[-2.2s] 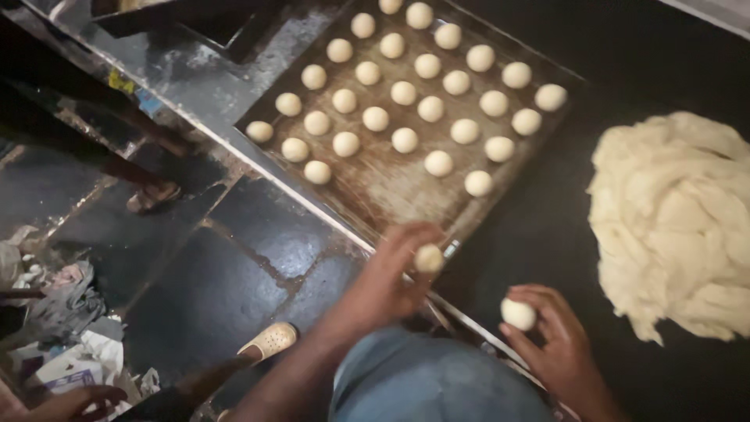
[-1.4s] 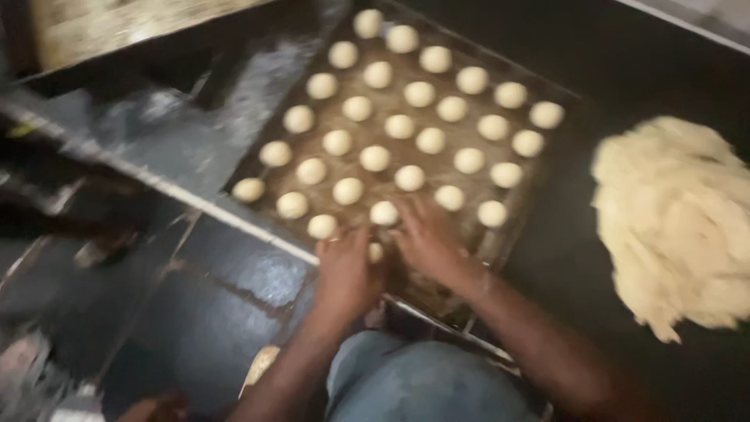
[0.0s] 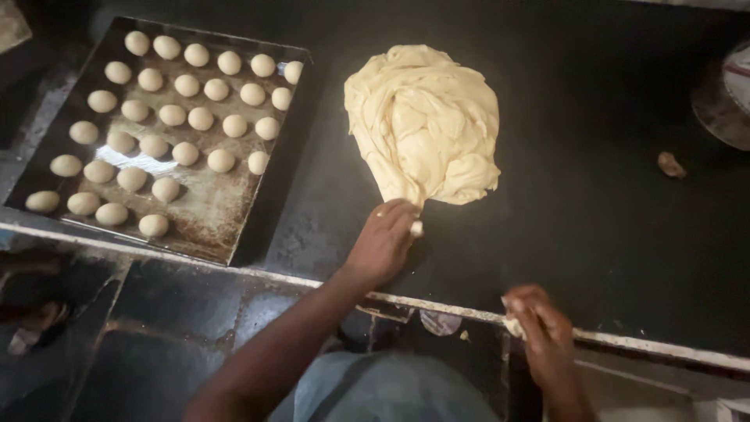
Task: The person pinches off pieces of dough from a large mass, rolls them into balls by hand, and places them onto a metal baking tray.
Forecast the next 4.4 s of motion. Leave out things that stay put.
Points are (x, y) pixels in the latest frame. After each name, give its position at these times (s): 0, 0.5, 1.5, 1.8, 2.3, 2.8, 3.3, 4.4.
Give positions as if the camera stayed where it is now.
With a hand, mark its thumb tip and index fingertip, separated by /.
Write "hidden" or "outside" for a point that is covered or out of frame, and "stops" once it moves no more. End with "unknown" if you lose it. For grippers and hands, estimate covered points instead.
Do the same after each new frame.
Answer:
small dough ball: (514, 325) (491, 350) hidden hidden hidden hidden hidden hidden
small dough ball: hidden (397, 220) hidden hidden hidden hidden (463, 249) (488, 269)
left hand: (417, 232)/(415, 220) (496, 346)/(500, 332) (357, 252)/(344, 236) (392, 226)/(377, 213) (379, 237)/(371, 228) (369, 257)/(367, 238) (370, 244)/(360, 234) (348, 206)/(326, 194)
right hand: (518, 302)/(502, 307) (395, 217)/(399, 205) (452, 279)/(459, 276) (428, 223)/(444, 227) (425, 250)/(436, 248) (441, 260)/(449, 255) (453, 248)/(461, 240) (471, 263)/(491, 248)

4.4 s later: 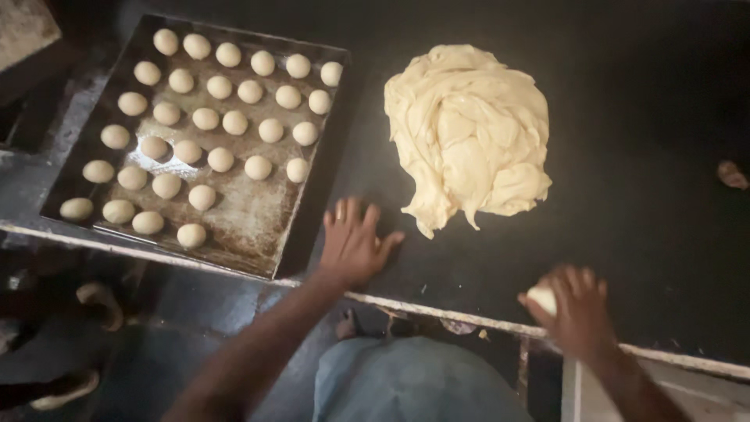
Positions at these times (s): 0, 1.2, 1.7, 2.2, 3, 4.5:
small dough ball: (543, 300) hidden (516, 271) (531, 285) (529, 286) (513, 309)
left hand: (403, 233)/(379, 220) (419, 272)/(414, 263) (433, 267)/(415, 259) (395, 260)/(399, 263) (380, 243)/(369, 233) (396, 292)/(400, 279)
right hand: (523, 292)/(546, 278) (481, 277)/(496, 279) (521, 259)/(524, 258) (511, 287)/(522, 272) (511, 285)/(519, 274) (500, 290)/(513, 286)

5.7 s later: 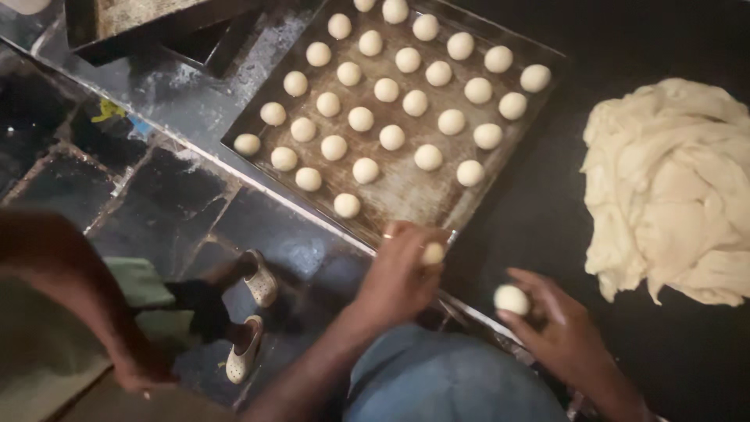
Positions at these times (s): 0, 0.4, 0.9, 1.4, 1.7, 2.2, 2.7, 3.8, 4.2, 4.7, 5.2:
small dough ball: (431, 253) (384, 219) (379, 228) (391, 247) stops
small dough ball: (511, 300) (397, 185) (401, 194) stops
small dough ball: hidden hidden hidden hidden outside outside outside hidden hidden (593, 338) (579, 339)
small dough ball: hidden hidden hidden hidden hidden hidden (610, 369) outside outside outside (704, 420)
left hand: (440, 270)/(447, 237) (380, 233)/(381, 190) (400, 230)/(390, 196) (635, 378)/(665, 338) (618, 379)/(640, 366) (613, 363)/(646, 349) outside (584, 339)/(570, 327) (629, 319)/(600, 300) (605, 325)/(593, 315) (650, 383)/(646, 375)
right hand: (506, 309)/(517, 270) (398, 198)/(392, 153) (512, 261)/(520, 253) (599, 325)/(614, 309) outside/(628, 421) outside (610, 366)/(619, 333) (674, 408)/(691, 410) (667, 375)/(691, 383) (684, 413)/(696, 414) (673, 401)/(698, 391)

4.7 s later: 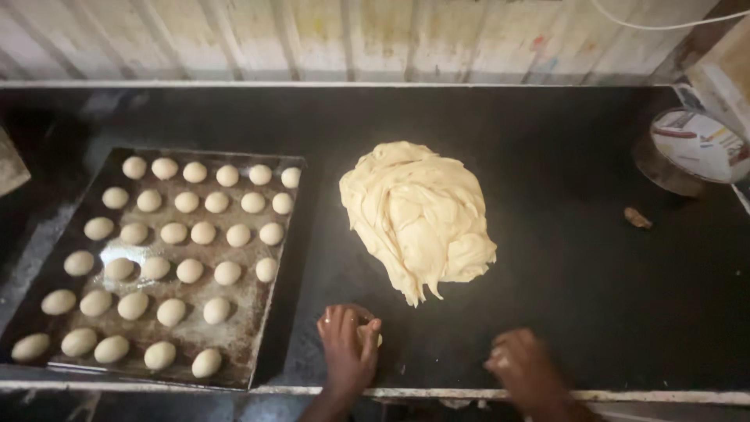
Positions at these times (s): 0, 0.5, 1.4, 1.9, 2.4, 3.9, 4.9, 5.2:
small dough ball: (489, 357) (489, 349) (477, 311) (478, 311) (479, 310) hidden hidden hidden
left hand: (377, 321)/(367, 318) (430, 345)/(432, 342) (400, 274)/(396, 267) (385, 279)/(382, 263) (374, 340)/(367, 319) (403, 314)/(390, 309) (399, 347)/(395, 334) (385, 313)/(361, 300)
right hand: (485, 354)/(491, 350) (469, 350)/(474, 331) (448, 311)/(469, 304) (453, 311)/(466, 313) (468, 300)/(476, 294) (450, 296)/(466, 295) (457, 331)/(468, 330) (479, 280)/(489, 278)

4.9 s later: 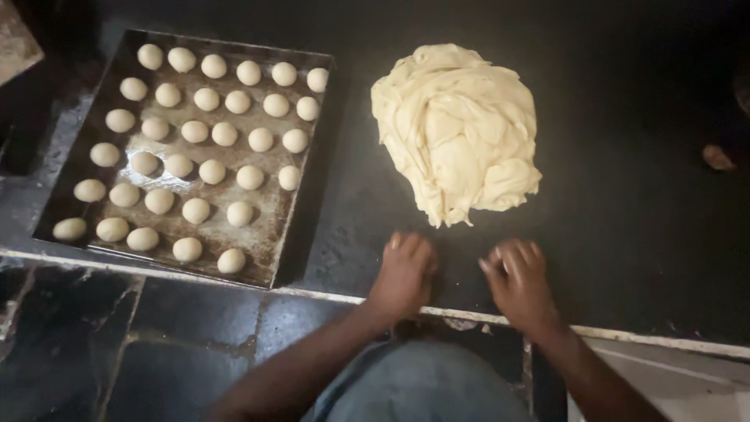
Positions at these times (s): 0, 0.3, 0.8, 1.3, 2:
small dough ball: hidden hidden (429, 276) (386, 262) hidden
left hand: (427, 267)/(424, 254) (417, 233)/(392, 217) (435, 270)/(443, 237) (405, 277)/(402, 283) (431, 224)/(412, 216)
right hand: (491, 258)/(502, 259) (523, 208)/(535, 208) (465, 281)/(465, 262) (460, 307)/(459, 284) (497, 190)/(514, 200)

